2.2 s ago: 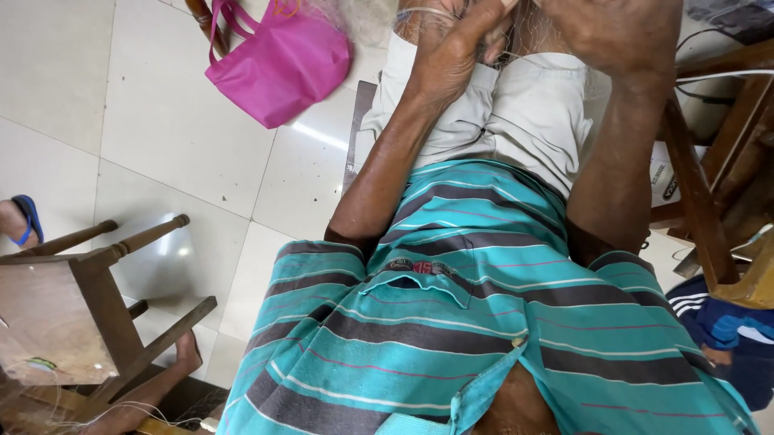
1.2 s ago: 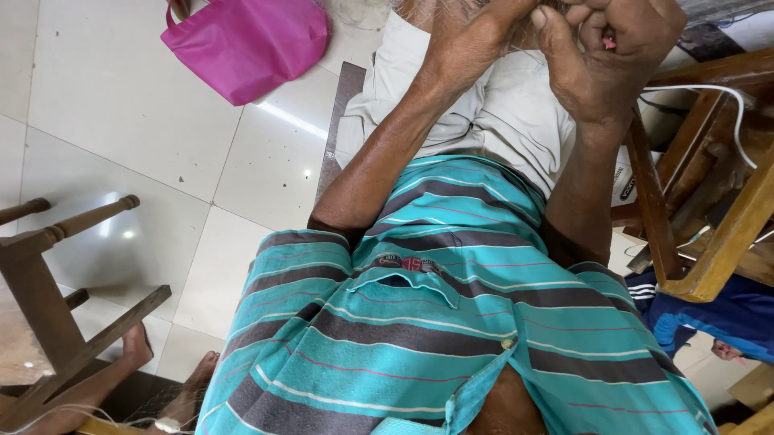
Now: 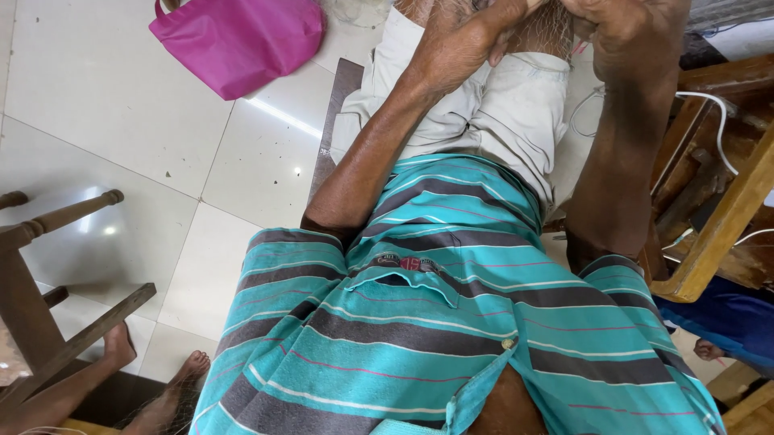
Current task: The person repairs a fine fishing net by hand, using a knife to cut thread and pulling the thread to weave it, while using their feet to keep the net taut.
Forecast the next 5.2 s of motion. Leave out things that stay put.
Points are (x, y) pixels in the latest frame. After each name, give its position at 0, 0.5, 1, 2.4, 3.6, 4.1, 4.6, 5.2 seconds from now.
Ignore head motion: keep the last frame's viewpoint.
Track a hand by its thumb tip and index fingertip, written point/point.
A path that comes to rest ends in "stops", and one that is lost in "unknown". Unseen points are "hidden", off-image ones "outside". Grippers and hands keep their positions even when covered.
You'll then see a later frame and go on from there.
pink netting needle: (584, 43) hidden hidden hidden outside hidden hidden (461, 165)
fine translucent fishing net: (542, 24) (542, 23) (554, 20) (541, 10) (533, 16) stops
left hand: (522, 5)/(529, 25) outside/(518, 31) (537, 2)/outside outside (528, 3)/outside (506, 1)/(511, 14) outside outside

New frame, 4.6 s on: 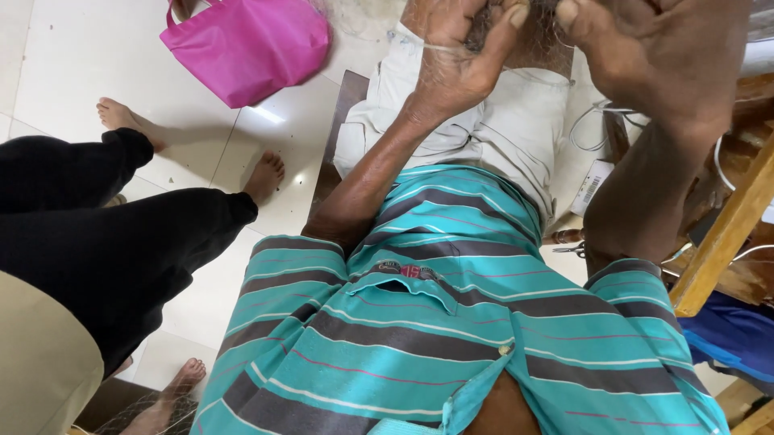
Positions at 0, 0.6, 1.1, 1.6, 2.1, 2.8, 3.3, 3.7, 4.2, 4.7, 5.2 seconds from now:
pink netting needle: hidden (465, 173) (658, 39) (580, 29) (625, 39) (662, 45) (587, 78) (617, 153) (627, 57) (587, 52) (628, 60)
fine translucent fishing net: (539, 30) (543, 34) (542, 27) (539, 33) (550, 30) (554, 29) (555, 23) (557, 29) (570, 30) (555, 31) (571, 29)
left hand: (521, 14)/(525, 18) outside outside outside/(542, 2) (525, 3)/outside (535, 10)/(546, 17) (541, 15)/(546, 9) (518, 6)/(534, 10) (517, 9)/(540, 5) (516, 20)/(538, 7) (537, 50)/(548, 20)
right hand: (557, 7)/(633, 55) (440, 177)/(450, 142) (642, 54)/(635, 24) outside outside/(615, 2) (643, 0)/outside (498, 84)/(546, 56) (563, 171)/(574, 159) (626, 22)/outside (599, 10)/(586, 17) (624, 26)/(626, 41)

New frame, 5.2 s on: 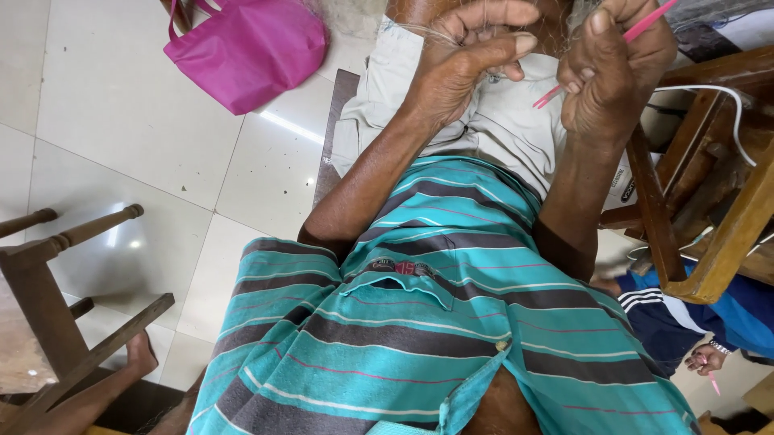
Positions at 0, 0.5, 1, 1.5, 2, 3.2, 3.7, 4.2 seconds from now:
pink netting needle: (608, 51) (637, 49) (628, 56) (630, 59) (623, 59) (621, 40) (599, 37) hidden
fine translucent fishing net: (548, 24) (557, 18) (558, 11) (556, 18) (548, 23) (554, 5) (547, 20) (544, 38)
left hand: (516, 47)/(524, 17) (512, 27)/(523, 12) (498, 16)/outside (499, 13)/outside (490, 1)/outside (520, 30)/(528, 32) (515, 9)/(521, 7) (505, 99)/(503, 41)
right hand: (600, 17)/(605, 31) (645, 20)/(649, 23) (646, 17)/(649, 23) (647, 21)/(648, 30) (636, 22)/(638, 29) outside outside unknown

